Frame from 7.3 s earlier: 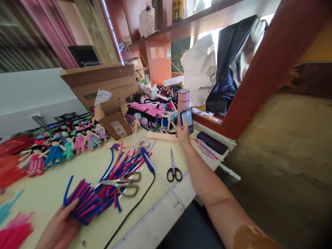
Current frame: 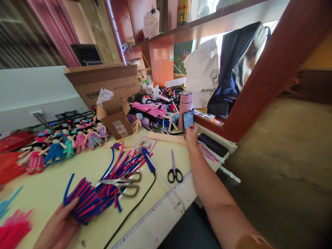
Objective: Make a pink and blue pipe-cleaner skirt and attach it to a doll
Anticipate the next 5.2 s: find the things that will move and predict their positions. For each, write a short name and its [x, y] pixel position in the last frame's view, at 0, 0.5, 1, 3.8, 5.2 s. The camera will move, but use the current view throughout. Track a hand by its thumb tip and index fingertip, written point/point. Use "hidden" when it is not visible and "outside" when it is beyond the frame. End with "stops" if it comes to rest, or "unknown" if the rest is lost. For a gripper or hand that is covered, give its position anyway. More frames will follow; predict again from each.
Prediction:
right hand: [187, 128]/[191, 124] [183, 128]/[179, 128] [181, 128]/[179, 127] [180, 129]/[177, 129] [184, 129]/[182, 127]

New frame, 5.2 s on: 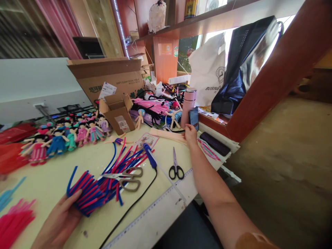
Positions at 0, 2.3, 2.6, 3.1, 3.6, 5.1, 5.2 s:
pink and blue pipe-cleaner skirt: [87, 192] [65, 212] [89, 195] [98, 199] [98, 199] [95, 208] [94, 209]
left hand: [87, 193]/[88, 179] [77, 192]/[82, 183] [78, 194]/[82, 184] [87, 188]/[93, 182] [85, 189]/[94, 188] [90, 195]/[94, 191] [91, 195]/[94, 193]
right hand: [186, 127]/[185, 124] [45, 226]/[43, 214] [90, 180]/[93, 170] [87, 186]/[92, 184] [92, 180]/[93, 182] [89, 185]/[96, 183] [88, 190]/[94, 187]

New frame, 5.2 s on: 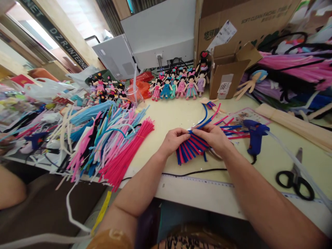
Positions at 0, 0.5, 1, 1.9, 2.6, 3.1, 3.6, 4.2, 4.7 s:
pink and blue pipe-cleaner skirt: [190, 147] [195, 141] [196, 149] [172, 133] [173, 136] [173, 139] [176, 142] stops
beige-handled scissors: [215, 154] [215, 154] [215, 154] [207, 138] [213, 141] [200, 145] [195, 148] stops
left hand: [191, 136]/[190, 135] [191, 138]/[191, 139] [193, 138]/[190, 139] [172, 122]/[171, 119] [172, 122]/[171, 121] [174, 124]/[174, 125] [177, 128]/[178, 129] stops
right hand: [192, 131]/[192, 131] [197, 126]/[197, 128] [192, 129]/[194, 135] [213, 145]/[210, 138] [206, 139]/[203, 137] [198, 149]/[196, 147] [190, 149]/[190, 146] [187, 149]/[191, 130] [186, 146]/[186, 141]

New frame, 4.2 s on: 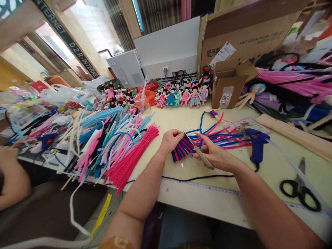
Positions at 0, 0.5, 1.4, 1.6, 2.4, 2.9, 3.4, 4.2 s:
pink and blue pipe-cleaner skirt: [182, 147] [182, 147] [183, 155] stops
beige-handled scissors: [199, 152] [199, 151] [230, 129] [236, 126] [257, 121] [268, 121] [271, 122] [278, 125]
bunch of pink and blue pipe-cleaner offcuts: [219, 140] [219, 140] [219, 140] [219, 140] [225, 140] [233, 136] [230, 139] [243, 127]
left hand: [183, 134]/[184, 136] [183, 134]/[183, 135] [194, 132]/[192, 134] [204, 130]/[199, 132] [209, 137]/[201, 134] [198, 132]/[198, 129] [196, 138]/[194, 134] [198, 134]/[198, 131]
right hand: [192, 153]/[195, 136] [191, 150]/[191, 146] [220, 128]/[212, 124] [226, 125]/[218, 121] [246, 119]/[237, 116] [249, 118]/[240, 117] [250, 119]/[241, 117] [252, 118]/[242, 117]

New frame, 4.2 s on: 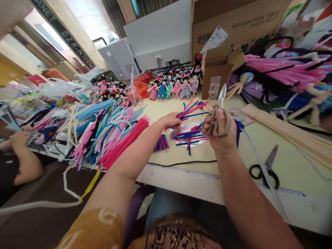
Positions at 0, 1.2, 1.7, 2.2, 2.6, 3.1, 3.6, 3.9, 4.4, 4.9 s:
beige-handled scissors: [219, 113] [220, 113] [220, 113] [221, 113] [220, 113] [220, 113] [218, 114] [218, 116] [213, 118] [211, 118]
bunch of pink and blue pipe-cleaner offcuts: [190, 116] [191, 125] [192, 120] [190, 120] [191, 118] [198, 129] [198, 138] [178, 107] [128, 119] [129, 127]
left hand: [183, 125]/[183, 122] [187, 129]/[186, 128] [188, 131]/[185, 127] [179, 131]/[180, 128] [181, 135]/[182, 131] [194, 133]/[192, 130] [191, 145]/[188, 140] [168, 128]/[170, 123] [130, 130]/[128, 125] [134, 138]/[124, 128]
right hand: [219, 109]/[214, 108] [219, 108]/[215, 108] [221, 109]/[216, 109] [221, 108]/[216, 109] [220, 108]/[216, 111] [221, 109]/[216, 110] [219, 110]/[214, 108] [218, 112]/[213, 108] [212, 114]/[209, 110] [209, 115]/[206, 112]

